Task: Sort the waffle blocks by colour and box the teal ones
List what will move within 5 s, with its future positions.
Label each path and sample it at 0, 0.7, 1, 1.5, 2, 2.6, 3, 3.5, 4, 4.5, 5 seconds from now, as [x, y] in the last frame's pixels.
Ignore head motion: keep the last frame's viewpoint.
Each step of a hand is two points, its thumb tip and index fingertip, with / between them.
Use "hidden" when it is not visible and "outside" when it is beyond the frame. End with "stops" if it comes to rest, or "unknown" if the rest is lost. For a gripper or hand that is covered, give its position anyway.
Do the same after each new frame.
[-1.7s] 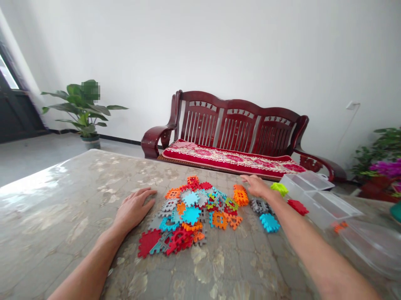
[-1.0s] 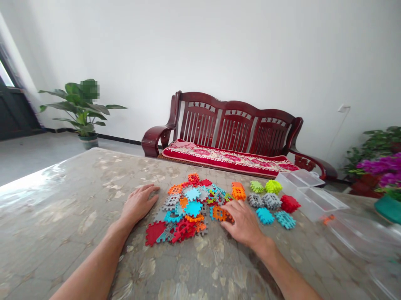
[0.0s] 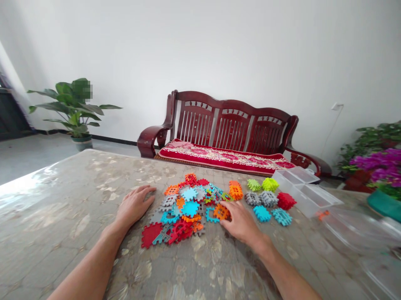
orange waffle block: [221, 212] [237, 188] [235, 186] [234, 185] [236, 189] [236, 189] [236, 189] hidden hidden hidden hidden
orange waffle block: [191, 218] [191, 218] [191, 218] [191, 218] [193, 219] [213, 205] [214, 206] [230, 191] [237, 188] stops
solid teal waffle block: [190, 209] [190, 209] [190, 209] [190, 209] [190, 209] [197, 208] [201, 212] stops
right hand: [224, 220]/[219, 204] [237, 190]/[241, 180] [232, 189]/[240, 181] [232, 190]/[239, 183] [202, 219]/[196, 217] [217, 203]/[212, 198] [216, 211]/[214, 198] [229, 196]/[229, 186] [238, 188]/[244, 181] [235, 189]/[242, 182] [202, 204]/[196, 198]

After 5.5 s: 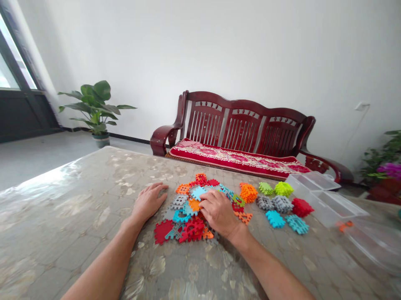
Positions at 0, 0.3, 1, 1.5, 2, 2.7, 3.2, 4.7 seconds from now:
solid orange waffle block: [195, 204] [222, 199] [232, 204] [252, 183] [249, 189] stops
orange lattice waffle block: [207, 233] [207, 233] [207, 233] [207, 233] [207, 233] [207, 233] [208, 234] [204, 220]
right hand: [201, 208]/[198, 209] [227, 195]/[220, 194] [231, 208]/[234, 201] [250, 185]/[253, 184] [237, 199]/[235, 196] [215, 234]/[203, 220] [203, 243]/[200, 223] [223, 217]/[217, 211]

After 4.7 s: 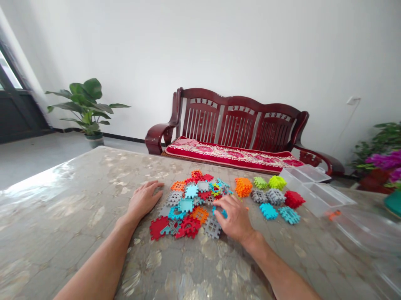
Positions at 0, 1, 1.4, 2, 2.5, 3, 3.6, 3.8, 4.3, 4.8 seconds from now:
orange lattice waffle block: [200, 215] [211, 205] [219, 205] [228, 198] [227, 205] [227, 202] [231, 206] [233, 206] [230, 202] [249, 177]
solid red waffle block: hidden [199, 201] [206, 208] [215, 197] [217, 209] [216, 205] [219, 201] [219, 206] [218, 213] [218, 213]
right hand: [218, 211]/[213, 206] [218, 203]/[216, 208] [227, 200]/[226, 197] [226, 201]/[221, 196] [228, 209]/[218, 207] [224, 203]/[220, 205] [230, 196]/[226, 193] [233, 194]/[228, 194] [231, 208]/[231, 196] [250, 184]/[244, 168]

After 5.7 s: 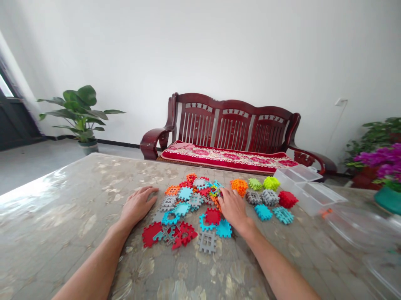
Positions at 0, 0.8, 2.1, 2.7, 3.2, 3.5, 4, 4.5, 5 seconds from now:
grey waffle block: hidden [245, 189] [270, 192] [270, 195] stops
right hand: [221, 198]/[218, 192] [239, 193]/[245, 187] [266, 192]/[272, 190] [234, 199]/[232, 199] [229, 206]/[227, 201] [228, 204]/[228, 203] [230, 203]/[228, 204] [228, 207]/[226, 205] [213, 226]/[210, 213]

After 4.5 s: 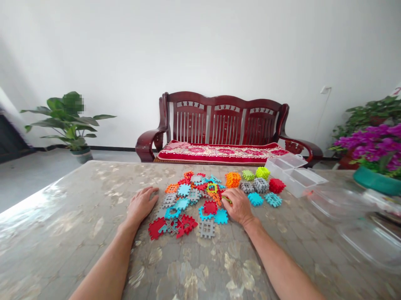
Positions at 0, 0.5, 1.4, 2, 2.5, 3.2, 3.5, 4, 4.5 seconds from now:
solid red waffle block: [211, 208] [209, 208] [222, 209] [222, 209] [223, 208] [280, 180] [277, 182] stops
right hand: [223, 198]/[221, 197] [211, 215]/[207, 205] [222, 200]/[221, 200] [220, 213]/[226, 205] [226, 212]/[223, 204] [282, 182]/[280, 178] [278, 182]/[277, 179] [239, 199]/[234, 197] [188, 232]/[183, 217]

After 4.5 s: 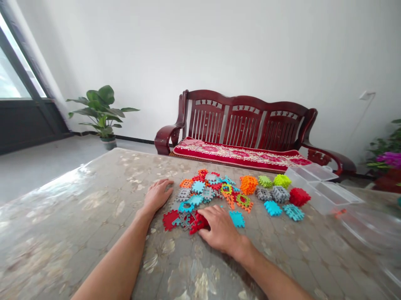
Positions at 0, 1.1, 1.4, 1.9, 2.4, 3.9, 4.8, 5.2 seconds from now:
red frame waffle block: [199, 221] [227, 211] [228, 209] [228, 209] [298, 193] stops
red triangular waffle block: [195, 227] [219, 217] stops
red frame waffle block: hidden hidden hidden hidden hidden [238, 198] [237, 198] [246, 202]
green frame waffle block: [243, 200] [243, 200] [243, 200] [243, 200] [243, 200] [235, 198] [220, 205] [220, 205]
right hand: [200, 230]/[196, 213] [234, 214]/[232, 204] [231, 216]/[231, 210] [233, 217]/[230, 208] [296, 195]/[302, 191] [238, 205]/[238, 193] [240, 206]/[236, 196] [256, 202]/[243, 197]

